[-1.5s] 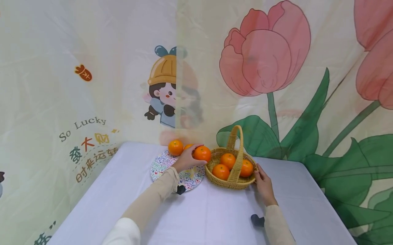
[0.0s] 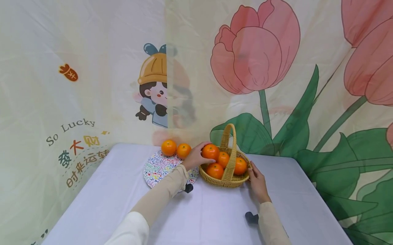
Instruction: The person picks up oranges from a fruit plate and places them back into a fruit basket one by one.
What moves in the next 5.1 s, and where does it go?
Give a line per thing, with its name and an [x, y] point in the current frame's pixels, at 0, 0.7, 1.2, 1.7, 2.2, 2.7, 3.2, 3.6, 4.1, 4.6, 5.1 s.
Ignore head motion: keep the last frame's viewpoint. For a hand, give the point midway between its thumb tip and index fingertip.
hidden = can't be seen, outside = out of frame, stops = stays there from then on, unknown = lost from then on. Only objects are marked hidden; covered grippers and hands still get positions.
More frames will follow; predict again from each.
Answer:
orange: [211, 152] [210, 154] [209, 155] [208, 158] [209, 162] [211, 166] stops
left hand: [213, 152] [213, 153] [210, 153] [209, 154] [208, 156] [210, 156] [206, 152] [197, 145] [173, 137] [156, 137] [161, 139]

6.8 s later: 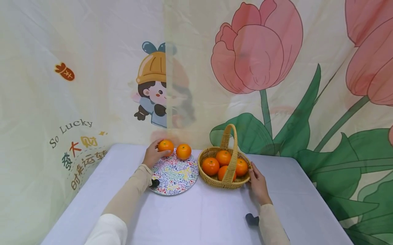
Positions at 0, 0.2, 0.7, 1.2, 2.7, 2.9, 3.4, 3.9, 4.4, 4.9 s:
orange: [166, 148] [166, 145] [174, 136] [190, 136] [225, 156] [226, 156] [224, 157] stops
left hand: [165, 144] [165, 142] [172, 133] [189, 132] [229, 154] [229, 154] [228, 152] [220, 147] [206, 142] [192, 143]

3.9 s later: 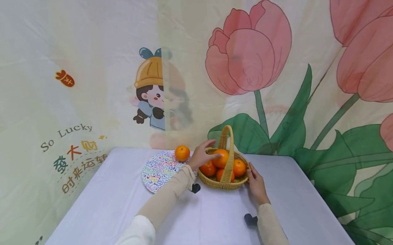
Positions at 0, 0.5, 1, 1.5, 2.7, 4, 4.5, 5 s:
orange: [182, 153] [182, 153] [182, 153] [183, 153] [182, 152] [214, 141] [213, 141] [206, 146]
left hand: [217, 147] [203, 143] [189, 144] [185, 148] [182, 150] [215, 139] [215, 139] [206, 144]

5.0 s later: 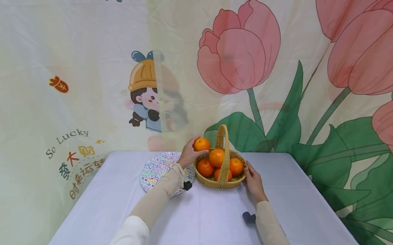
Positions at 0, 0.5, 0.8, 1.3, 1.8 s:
orange: [201, 146] [203, 148] [204, 147] [206, 150] [208, 150]

